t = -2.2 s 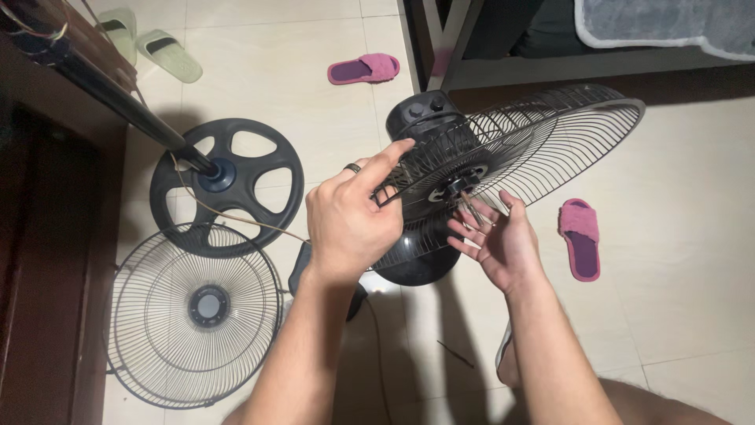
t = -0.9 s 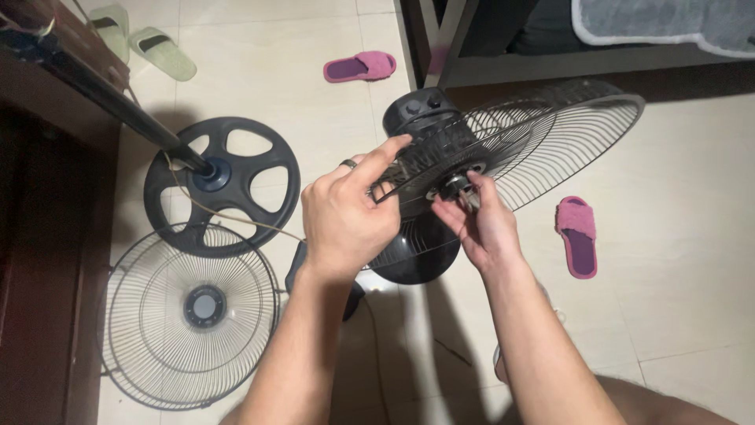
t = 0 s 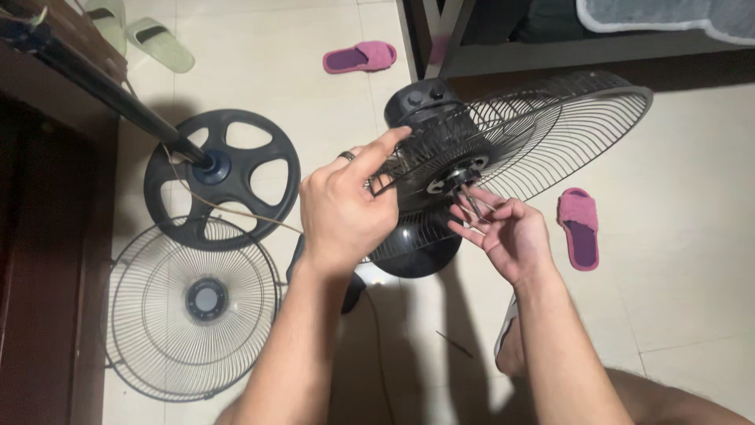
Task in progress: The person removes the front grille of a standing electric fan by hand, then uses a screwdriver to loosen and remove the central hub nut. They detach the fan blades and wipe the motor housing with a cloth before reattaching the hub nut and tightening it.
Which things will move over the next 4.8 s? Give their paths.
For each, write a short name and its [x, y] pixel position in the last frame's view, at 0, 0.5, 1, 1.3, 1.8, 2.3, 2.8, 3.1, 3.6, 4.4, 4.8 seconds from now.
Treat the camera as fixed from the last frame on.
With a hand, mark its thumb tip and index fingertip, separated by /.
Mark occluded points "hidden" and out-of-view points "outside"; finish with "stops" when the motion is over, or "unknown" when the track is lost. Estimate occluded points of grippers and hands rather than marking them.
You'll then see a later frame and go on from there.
black star-shaped plastic hub nut: [460, 179] [461, 181] [459, 183] [457, 180] [458, 179] [456, 180] [459, 176] [456, 179] [457, 179] [458, 186] [469, 200]
right hand: [499, 214]/[470, 193] [519, 199]/[496, 181] [526, 178]/[494, 178] [523, 209]/[517, 177] [516, 170]/[470, 182] [515, 213]/[506, 179] [516, 177]/[481, 182] [499, 210]/[477, 194] [488, 171]/[455, 192] [449, 197]/[476, 167] [454, 210]/[492, 186]

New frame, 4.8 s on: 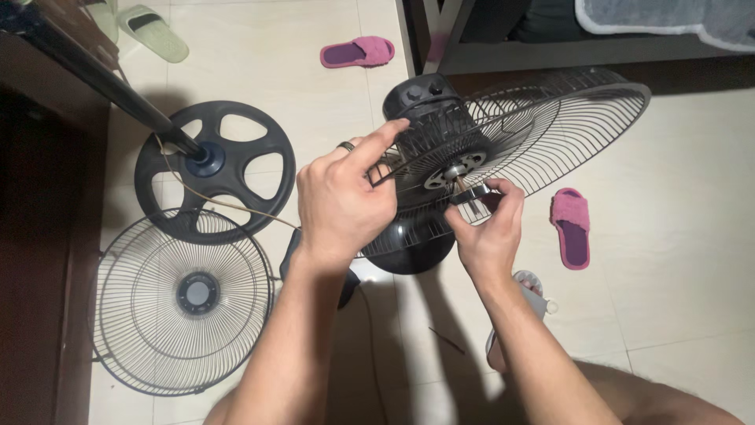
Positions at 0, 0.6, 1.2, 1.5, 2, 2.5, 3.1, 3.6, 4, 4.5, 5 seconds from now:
black wire rear fan grille with open hub: [494, 148] [497, 152] [481, 138] [497, 141] [510, 190] [513, 223] [502, 303] [384, 305] [329, 239] [127, 271] [176, 260]
black star-shaped plastic hub nut: [472, 196] [483, 265] [448, 283] [432, 291] [409, 303] stops
left hand: [375, 167]/[403, 119] [386, 180]/[409, 123] [427, 196]/[430, 137] [417, 183]/[423, 137] [392, 186]/[400, 152] [358, 188]/[358, 159] [314, 245]/[333, 224] [122, 331]/[161, 303] [89, 392]/[125, 341] outside outside/[63, 404]
right hand: [454, 206]/[493, 183] [462, 267]/[494, 257] [376, 261]/[384, 239] [403, 298]/[409, 274] [559, 306]/[547, 302] [577, 289]/[564, 285] [588, 283]/[584, 292] [564, 282]/[552, 280] [542, 284]/[536, 287] [539, 310]/[538, 314] [540, 303]/[532, 305]

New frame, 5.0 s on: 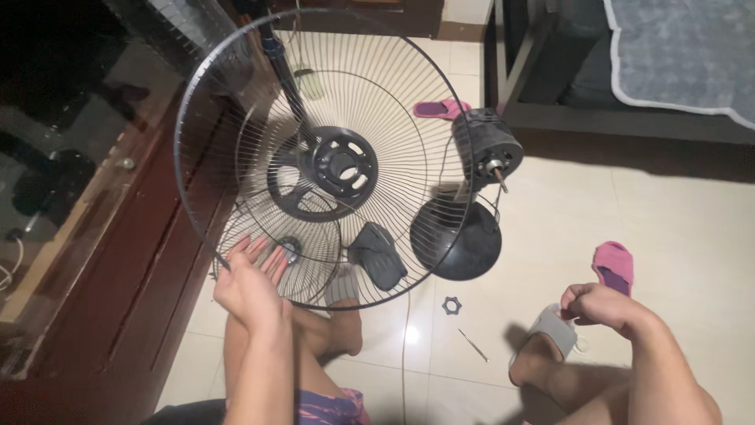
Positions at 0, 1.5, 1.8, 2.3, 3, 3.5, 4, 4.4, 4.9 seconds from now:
black wire rear fan grille with open hub: [334, 163] [346, 197] [352, 205] [345, 220] [358, 199] stops
gray and yellow cloth: [377, 255] [435, 296] [494, 298] [503, 288] [591, 231] [576, 179] [488, 138] [544, 140] [487, 133]
black fan body with motor housing and round base: [487, 144] [487, 144] [487, 144] [487, 144] [487, 144] [487, 144] [482, 168] [494, 164] [473, 169]
left hand: [238, 251]/[247, 237] [282, 232]/[273, 230] [297, 235]/[294, 239] [299, 259]/[300, 264] [407, 190]/[397, 175] [464, 141]/[447, 136] [477, 110]/[475, 122] [474, 124]/[472, 128] [429, 162]/[415, 165]
right hand: [570, 309]/[562, 311] [448, 291]/[448, 288] [514, 287]/[510, 297] [529, 282]/[516, 283] [623, 217]/[611, 215] [596, 159]/[588, 160] [475, 140]/[487, 133] [542, 109]/[538, 113] [455, 151]/[452, 129]

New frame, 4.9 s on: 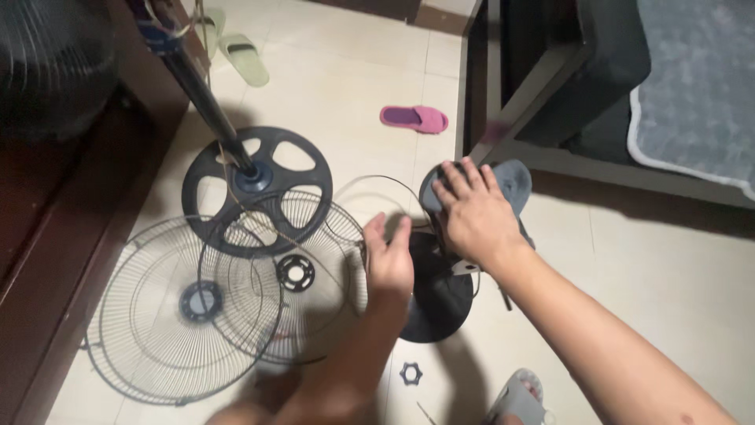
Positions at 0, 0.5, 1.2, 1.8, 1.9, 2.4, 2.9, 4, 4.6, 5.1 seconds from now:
gray and yellow cloth: [484, 195] [545, 268] [507, 237] [596, 239] [526, 238] [528, 237] [591, 242] [492, 197] [484, 219] [543, 269]
black fan body with motor housing and round base: [460, 242] [499, 234] [483, 256] [502, 245] [492, 246] [492, 225] [510, 257] [500, 248] [476, 256] [501, 249]
left hand: [402, 224]/[382, 217] [447, 249]/[446, 247] [490, 303]/[450, 243] [488, 297]/[458, 257] [488, 272]/[494, 253] [482, 276]/[476, 259] [501, 280]/[462, 250] [517, 284]/[457, 248] [509, 307]/[501, 286] [465, 260]/[455, 252]
right hand: [438, 214]/[436, 181] [561, 258]/[551, 260] [483, 241]/[503, 237] [631, 217]/[619, 217] [537, 239]/[529, 230] [474, 278]/[493, 256] [603, 227]/[610, 216] [479, 195]/[483, 193] [458, 279]/[462, 264] [551, 250]/[531, 261]

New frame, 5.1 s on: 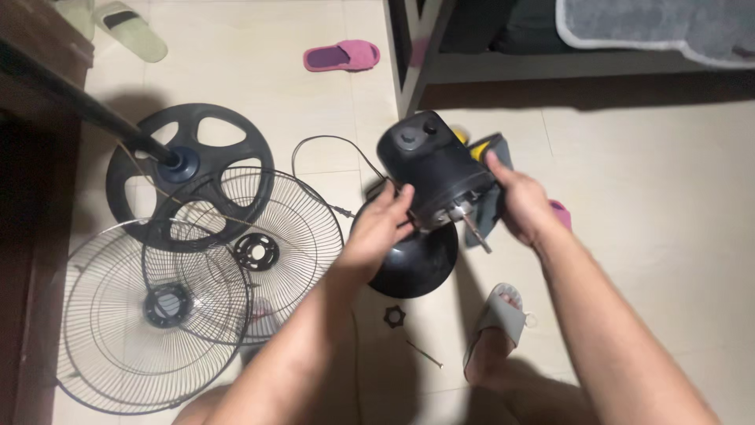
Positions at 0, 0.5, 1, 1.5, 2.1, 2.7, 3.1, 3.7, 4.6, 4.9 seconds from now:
gray and yellow cloth: [490, 177] [507, 194] [433, 236] [426, 255] [396, 194] [450, 211] [363, 273] [326, 349] [346, 345] [346, 345]
thin metal screwdriver: [423, 353] [423, 353] [423, 353] [423, 353] [423, 353] [423, 353] [423, 353] [423, 353] [405, 340] [406, 301]
black fan body with motor housing and round base: [435, 168] [440, 170] [445, 160] [445, 160] [423, 172] [399, 156] [406, 164] [407, 172] stops
left hand: [405, 189]/[400, 183] [386, 186]/[392, 186] [355, 172]/[378, 191] [412, 230]/[415, 205] [400, 167]/[380, 151] [435, 178]/[425, 155] [360, 245]/[342, 228] [325, 316]/[312, 315] [378, 291]/[372, 277] [369, 228]/[344, 199]
right hand: [495, 156]/[478, 172] [515, 167]/[504, 181] [396, 277]/[402, 263] [472, 231]/[457, 181] [453, 155]/[444, 137] [441, 165]/[433, 140] [449, 144]/[435, 123] [489, 263]/[474, 259] [407, 347]/[410, 345] [409, 301]/[406, 305]

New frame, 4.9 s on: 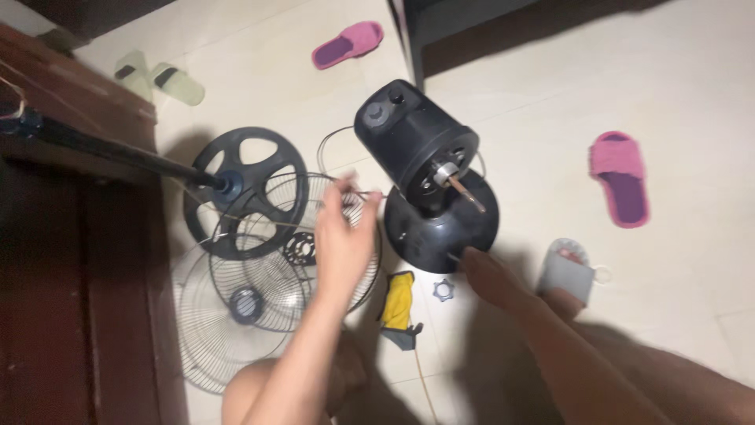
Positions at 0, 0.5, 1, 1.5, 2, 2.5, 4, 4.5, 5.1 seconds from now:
thin metal screwdriver: [458, 260] [451, 229] [452, 217] [444, 211] [444, 211] [434, 211] stops
black fan body with motor housing and round base: [414, 139] [429, 146] [432, 143] [438, 139] [448, 137] stops
left hand: [375, 197]/[350, 179] [408, 153]/[355, 128] [422, 149]/[363, 118] [428, 147]/[357, 118] [439, 147]/[371, 113] stops
right hand: [465, 259]/[465, 264] [477, 234]/[479, 238] [474, 224]/[477, 232] [483, 211]/[478, 228] [480, 207]/[481, 235] [469, 209]/[471, 230] [475, 206]/[479, 229] [467, 213]/[487, 229] [474, 212]/[477, 237]

